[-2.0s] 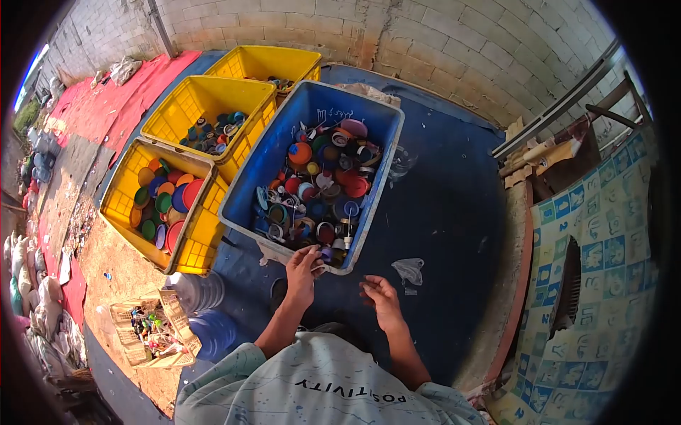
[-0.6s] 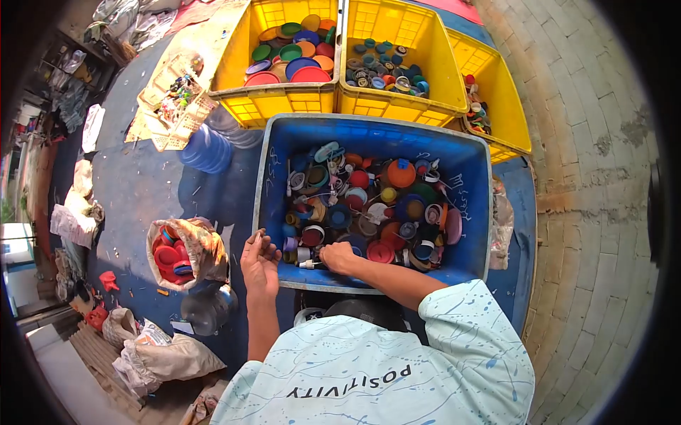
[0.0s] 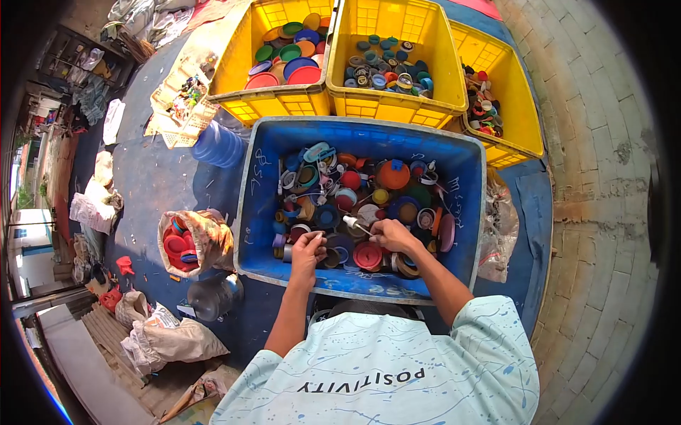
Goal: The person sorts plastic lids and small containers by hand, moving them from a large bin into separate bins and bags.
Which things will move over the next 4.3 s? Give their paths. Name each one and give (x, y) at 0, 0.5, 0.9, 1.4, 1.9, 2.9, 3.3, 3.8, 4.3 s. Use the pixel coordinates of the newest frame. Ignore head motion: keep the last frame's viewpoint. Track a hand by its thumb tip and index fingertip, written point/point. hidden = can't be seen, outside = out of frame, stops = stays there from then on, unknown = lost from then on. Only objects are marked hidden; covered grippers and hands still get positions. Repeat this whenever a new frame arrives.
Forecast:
white spray pump with straight tube: (352, 222) (418, 219) (417, 219) (414, 216) (423, 212) (198, 304) (176, 281) (140, 174) (171, 134)
white spray pump with curved tube: hidden hidden hidden (355, 196) (361, 244) (192, 337) (172, 311) (135, 215) (154, 148)
left hand: (320, 235)/(320, 233) (352, 215)/(359, 207) (353, 214)/(353, 213) (360, 204)/(356, 200) (370, 254)/(365, 247) (202, 343)/(198, 339) (178, 316)/(178, 312) (142, 220)/(140, 218) (157, 151)/(159, 150)
right hand: (373, 239)/(375, 237) (416, 250)/(415, 250) (414, 251)/(414, 251) (407, 244)/(404, 245) (399, 239)/(397, 240) (214, 323)/(214, 323) (188, 291)/(190, 290) (149, 185)/(153, 185) (175, 134)/(178, 135)

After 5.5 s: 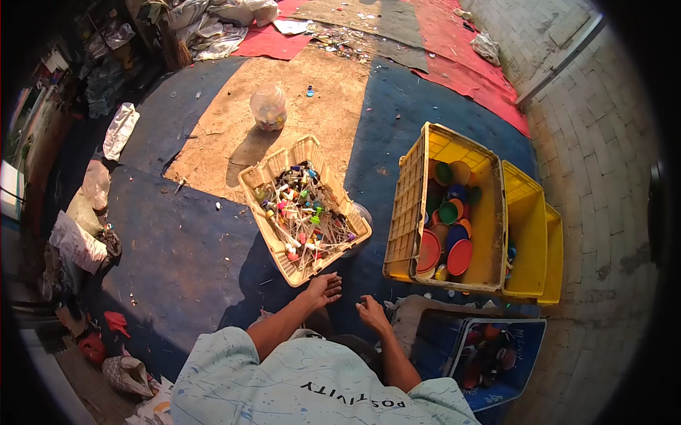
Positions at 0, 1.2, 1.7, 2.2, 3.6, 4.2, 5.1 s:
bright blue round lid: hidden hidden hidden hidden hidden (475, 363) (502, 370)
left hand: (335, 273)/(338, 279) (485, 393)/(479, 398) (490, 386)/(487, 380) (488, 389)/(487, 385) (463, 401)/(461, 397) (463, 378)/(451, 374) (474, 360)/(473, 352)
right hand: (358, 305)/(363, 298) outside (505, 416)/(506, 412) (520, 384)/(521, 378) (460, 373)/(465, 360) (479, 362)/(478, 359) (507, 370)/(505, 368)

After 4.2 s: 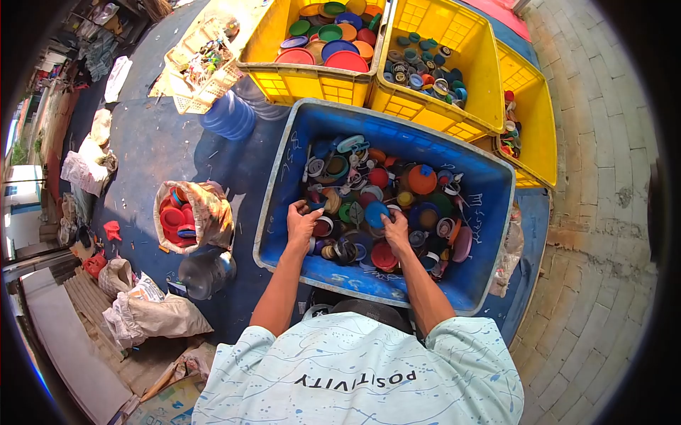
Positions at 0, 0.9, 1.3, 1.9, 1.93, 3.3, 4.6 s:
bright blue round lid: (377, 215) (410, 239) (419, 251) (415, 233) (415, 232) (298, 233) (341, 119)
pale blue round lid: (371, 194) (371, 194) (375, 198) (377, 205) (377, 207) (225, 293) (233, 81)
left hand: (321, 211)/(305, 202) (368, 204)/(368, 190) (378, 200)/(380, 184) (376, 209)/(376, 200) (377, 211)/(376, 204) (213, 315)/(211, 308) (205, 84)/(212, 82)
right hand: (383, 214)/(385, 210) (432, 238)/(431, 235) (446, 250)/(444, 247) (454, 248)/(453, 244) (456, 249)/(454, 245) (254, 311)/(256, 306) (241, 98)/(248, 96)

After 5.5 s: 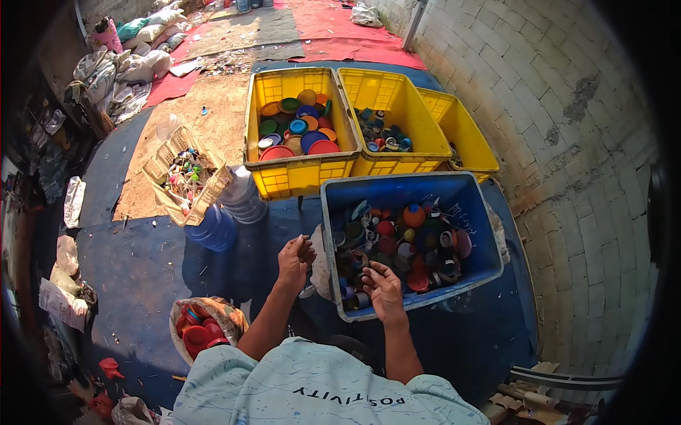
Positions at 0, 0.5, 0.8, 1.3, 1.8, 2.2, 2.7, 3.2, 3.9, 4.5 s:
small white spray nozzle with tube: hidden hidden hidden hidden hidden hidden hidden (422, 222) (409, 223) (382, 228)
left hand: (300, 239)/(305, 239) (378, 294)/(380, 296) (380, 275)/(383, 277) (369, 243)/(372, 245) (358, 244)/(360, 243) (372, 268)/(372, 267) (374, 250)/(376, 250) (361, 239)/(366, 242) (384, 244)/(382, 245) (378, 255)/(373, 255)
right hand: (375, 272)/(374, 264) (448, 323)/(447, 317) (458, 301)/(457, 295) (449, 256)/(448, 251) (419, 237)/(415, 235) (377, 221)/(376, 227) (381, 230)/(382, 231) (423, 228)/(420, 232) (412, 234)/(410, 236) (388, 239)/(387, 239)

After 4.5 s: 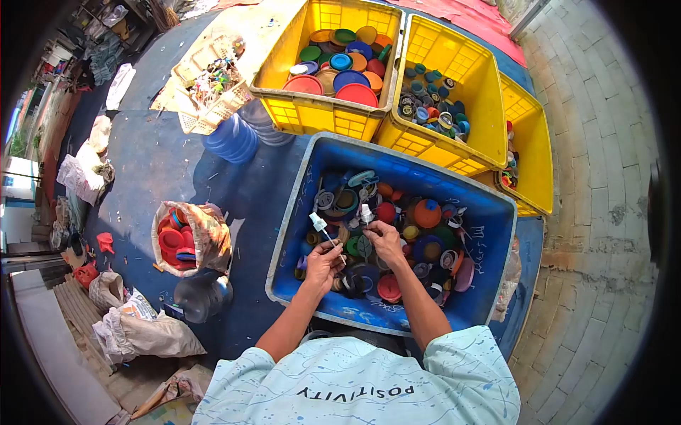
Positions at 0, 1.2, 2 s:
small white spray nozzle with tube: (367, 215) (342, 310) (188, 198)
pale blue spray nozzle with tube: (319, 223) (255, 296) (154, 199)
left hand: (340, 246)/(337, 242) (274, 323)/(275, 316) (164, 214)/(168, 210)
right hand: (367, 231)/(367, 230) (332, 328)/(333, 322) (190, 224)/(192, 219)

